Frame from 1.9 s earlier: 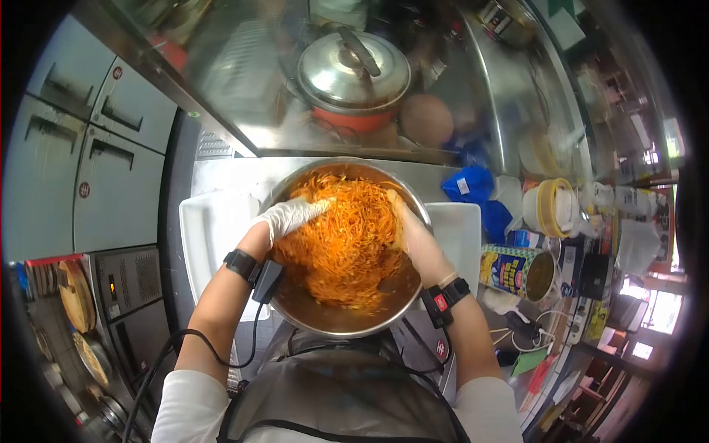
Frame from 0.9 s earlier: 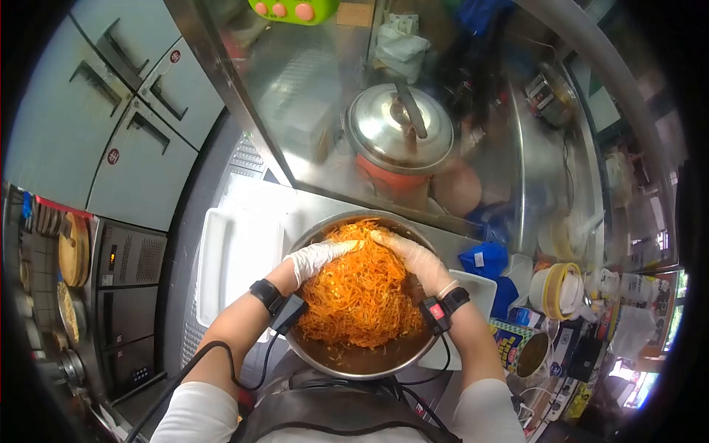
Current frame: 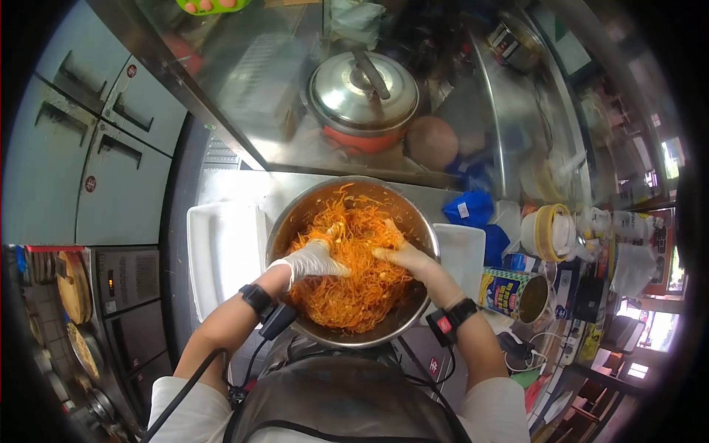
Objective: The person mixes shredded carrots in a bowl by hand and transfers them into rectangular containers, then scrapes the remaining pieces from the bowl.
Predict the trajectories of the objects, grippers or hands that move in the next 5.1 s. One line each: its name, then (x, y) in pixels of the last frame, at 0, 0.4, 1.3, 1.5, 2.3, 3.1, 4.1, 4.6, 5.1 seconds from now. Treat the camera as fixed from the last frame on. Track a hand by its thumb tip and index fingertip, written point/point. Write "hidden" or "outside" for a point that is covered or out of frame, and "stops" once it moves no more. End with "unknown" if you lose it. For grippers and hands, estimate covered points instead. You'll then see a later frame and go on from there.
left hand: (346, 272)/(336, 231) (353, 228)/(352, 213) (351, 258)/(350, 236) (358, 259)/(357, 229) (333, 266)/(342, 228) (312, 250)/(302, 232) (339, 264)/(338, 236) (336, 243)/(329, 229) (333, 263)/(328, 238)
right hand: (376, 254)/(379, 229) (359, 206)/(348, 199) (359, 246)/(360, 227) (368, 250)/(370, 225) (343, 286)/(344, 254) (336, 282)/(350, 261) (369, 260)/(370, 235) (368, 242)/(378, 218) (372, 236)/(369, 222)

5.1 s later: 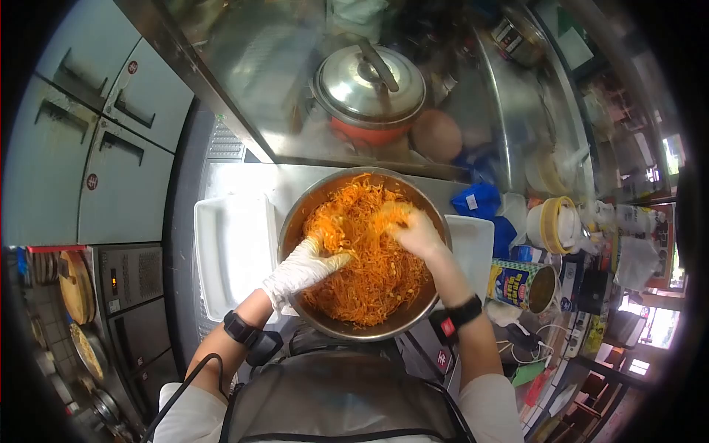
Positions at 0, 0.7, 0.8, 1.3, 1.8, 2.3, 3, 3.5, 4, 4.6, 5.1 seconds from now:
shredded carrots: (361, 253) (363, 257) (362, 258) (365, 252) (366, 238) (365, 249) (364, 254) (367, 247) (368, 242) (365, 250) (364, 243)
left hand: (347, 254)/(341, 229) (340, 260)/(340, 247) (326, 269)/(321, 250) (349, 253)/(352, 249) (358, 285)/(354, 240) (325, 234)/(322, 224) (331, 268)/(328, 255) (352, 276)/(355, 273) (370, 290)/(370, 250) (371, 294)/(381, 259) (343, 267)/(354, 272)
right hand: (385, 227)/(380, 213) (391, 269)/(393, 249) (396, 281)/(403, 251) (386, 252)/(379, 245) (380, 278)/(379, 243) (392, 228)/(393, 197) (395, 293)/(405, 259) (386, 266)/(375, 259) (377, 285)/(378, 254) (378, 283)/(385, 254) (392, 261)/(381, 261)

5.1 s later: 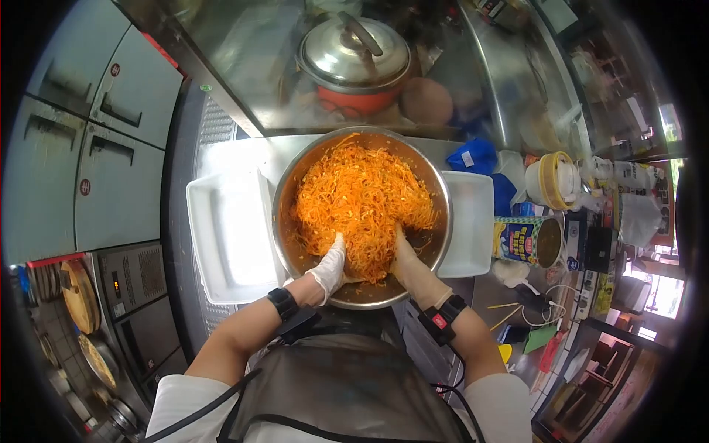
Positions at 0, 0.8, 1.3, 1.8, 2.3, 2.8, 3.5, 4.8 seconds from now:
left hand: (342, 232)/(354, 238) (359, 243)/(359, 202) (361, 230)/(352, 183) (350, 236)/(351, 196) (361, 244)/(367, 205) (333, 246)/(334, 237) (338, 251)/(343, 227) (347, 216)/(351, 213)
right hand: (392, 223)/(381, 226) (374, 232)/(375, 202) (395, 204)/(402, 177) (394, 217)/(405, 180) (382, 221)/(387, 184) (370, 251)/(364, 243) (389, 251)/(396, 219) (381, 204)/(384, 192)

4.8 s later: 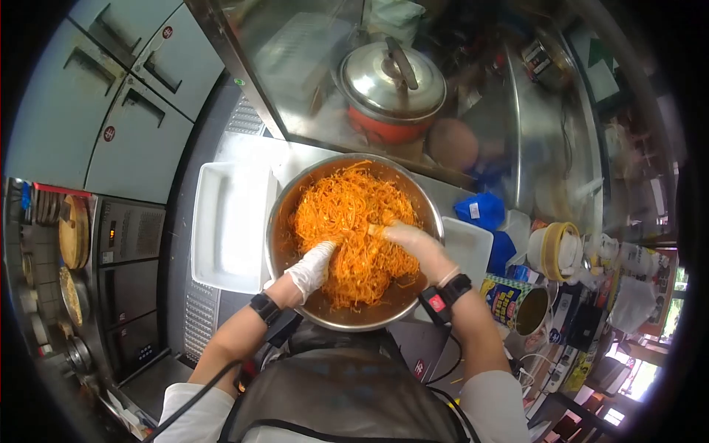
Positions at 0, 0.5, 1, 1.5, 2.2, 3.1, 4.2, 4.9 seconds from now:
shredded carrots: (356, 233) (351, 237) (352, 238) (346, 235) (344, 241) (341, 241) (347, 240) (333, 244)
left hand: (341, 236)/(347, 235) (336, 234)/(341, 238) (327, 233)/(331, 231) (331, 255)/(331, 233) (350, 232)/(361, 224) (343, 215)/(351, 207) (350, 246)/(356, 220) (332, 205)/(341, 204)
right hand: (376, 234)/(383, 223) (368, 239)/(365, 228) (381, 245)/(385, 241) (351, 288)/(354, 271) (371, 239)/(368, 225) (356, 211)/(357, 194) (374, 246)/(383, 211) (350, 196)/(342, 194)

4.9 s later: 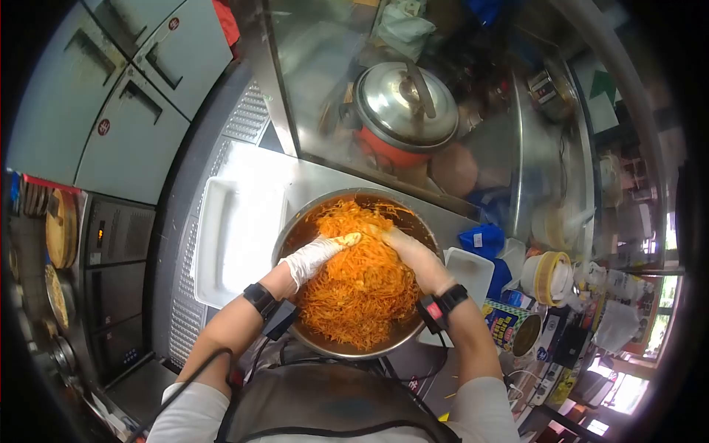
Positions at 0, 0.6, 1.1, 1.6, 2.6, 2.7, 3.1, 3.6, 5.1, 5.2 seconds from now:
shredded carrots: (354, 277) (360, 271) (356, 272) (354, 276) (358, 271) (356, 274) (358, 270) (354, 268) (369, 270) (367, 274)
left hand: (355, 238)/(361, 235) (340, 271)/(339, 242) (365, 258)/(364, 244) (341, 231)/(350, 231) (333, 264)/(323, 233) (341, 272)/(333, 252) (362, 272)/(360, 249) (367, 279)/(363, 252) (371, 288)/(366, 248) (365, 286)/(361, 256)
right hand: (378, 232)/(364, 227) (405, 269)/(404, 230) (386, 266)/(384, 236) (368, 223)/(356, 224) (397, 261)/(399, 244) (393, 262)/(392, 252) (380, 257)/(371, 242) (380, 262)/(383, 241) (378, 299)/(388, 254) (379, 306)/(386, 255)

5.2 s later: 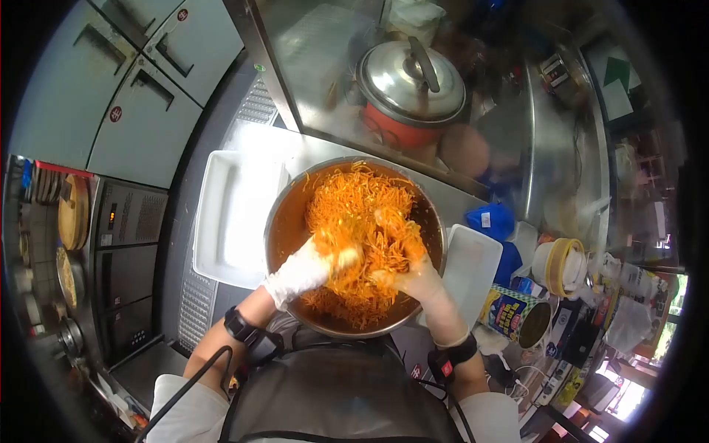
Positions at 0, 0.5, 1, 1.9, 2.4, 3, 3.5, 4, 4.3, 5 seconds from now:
shredded carrots: (358, 241) (357, 246) (357, 246) (354, 240) (351, 245) (351, 251) (356, 251) (356, 243) (346, 254) (352, 250)
left hand: (354, 254)/(353, 224) (353, 249)/(362, 216) (346, 262)/(345, 222) (336, 269)/(342, 250) (347, 274)/(357, 234) (349, 241)/(352, 218) (354, 243)/(365, 213) (332, 263)/(334, 234) (341, 271)/(338, 260) (332, 270)/(313, 223)
right hand: (369, 276)/(378, 222) (379, 253)/(384, 214) (355, 300)/(351, 263) (375, 269)/(379, 244) (370, 284)/(379, 238) (403, 239)/(407, 219) (398, 242)/(400, 217) (363, 260)/(378, 232) (349, 269)/(369, 226) (388, 275)/(402, 265)

